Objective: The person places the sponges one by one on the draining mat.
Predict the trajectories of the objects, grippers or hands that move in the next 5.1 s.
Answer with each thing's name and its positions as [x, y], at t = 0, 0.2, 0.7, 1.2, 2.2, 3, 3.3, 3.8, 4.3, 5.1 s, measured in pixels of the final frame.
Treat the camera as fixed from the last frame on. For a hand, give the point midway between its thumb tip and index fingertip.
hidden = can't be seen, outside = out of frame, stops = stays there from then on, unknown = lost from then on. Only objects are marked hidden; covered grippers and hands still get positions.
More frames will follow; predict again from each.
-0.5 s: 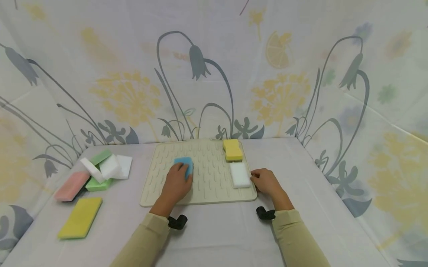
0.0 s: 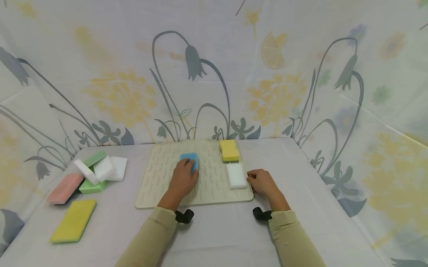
blue sponge: [189, 163] [192, 160] [199, 154] [203, 151] [208, 150] stops
left hand: [198, 164] [201, 161] [207, 156] [211, 152] [217, 149] [220, 152] [220, 152] [218, 153] [210, 155] [196, 159]

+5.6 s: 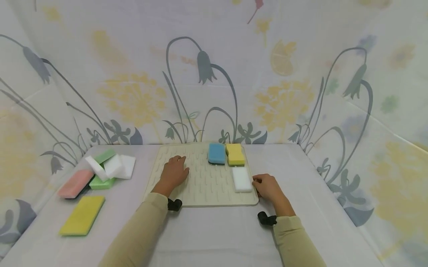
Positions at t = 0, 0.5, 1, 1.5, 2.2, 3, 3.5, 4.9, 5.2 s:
white sponge: [114, 165] [114, 165] [114, 165] [114, 165] [114, 166] [114, 165] [112, 165] [138, 161] [144, 160]
left hand: [189, 162] [176, 162] [157, 160] [138, 159] [124, 165] [127, 162] [124, 163] [150, 164] [156, 166]

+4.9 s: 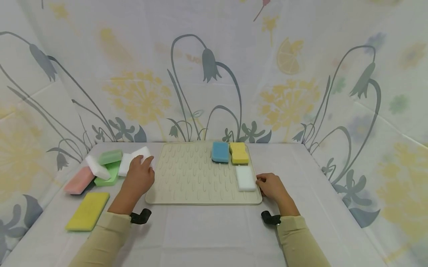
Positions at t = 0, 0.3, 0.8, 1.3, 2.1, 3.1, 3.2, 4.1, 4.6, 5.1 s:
white sponge: [142, 159] [148, 158] [163, 160] [179, 161] [197, 164] [213, 170] [214, 171] [222, 174] stops
left hand: [153, 162] [159, 164] [175, 166] [190, 169] [208, 171] [223, 178] [224, 178] [232, 183] stops

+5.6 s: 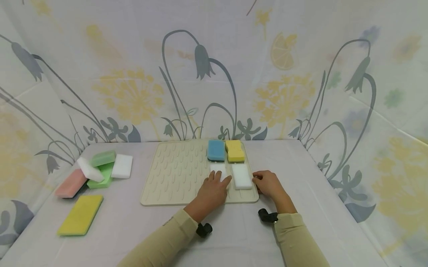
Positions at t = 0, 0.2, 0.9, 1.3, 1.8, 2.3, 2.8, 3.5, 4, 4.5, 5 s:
left hand: [230, 182] [229, 182] [215, 178] [201, 175] [183, 173] [169, 172] [150, 170] [137, 169] stops

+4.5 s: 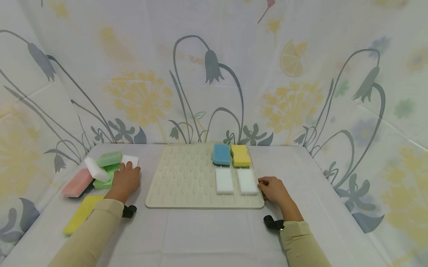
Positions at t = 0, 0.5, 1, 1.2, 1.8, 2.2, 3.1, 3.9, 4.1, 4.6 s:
white sponge: [128, 167] [130, 166] [136, 163] [140, 161] [148, 159] [154, 159] [170, 157] [184, 155] [187, 154] [193, 154]
left hand: [140, 173] [142, 171] [148, 167] [152, 166] [159, 164] [165, 163] [180, 162] [193, 160] [197, 159] [203, 157]

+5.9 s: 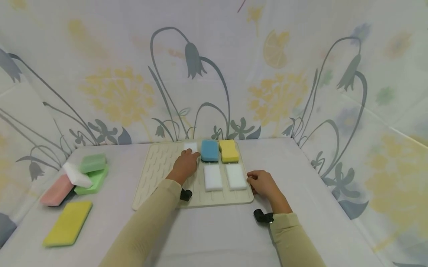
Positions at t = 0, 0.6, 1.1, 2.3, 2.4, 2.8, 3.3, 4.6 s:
left hand: [200, 156] [201, 157] [200, 158] [175, 156] [172, 156] [159, 156] [142, 158] [112, 159]

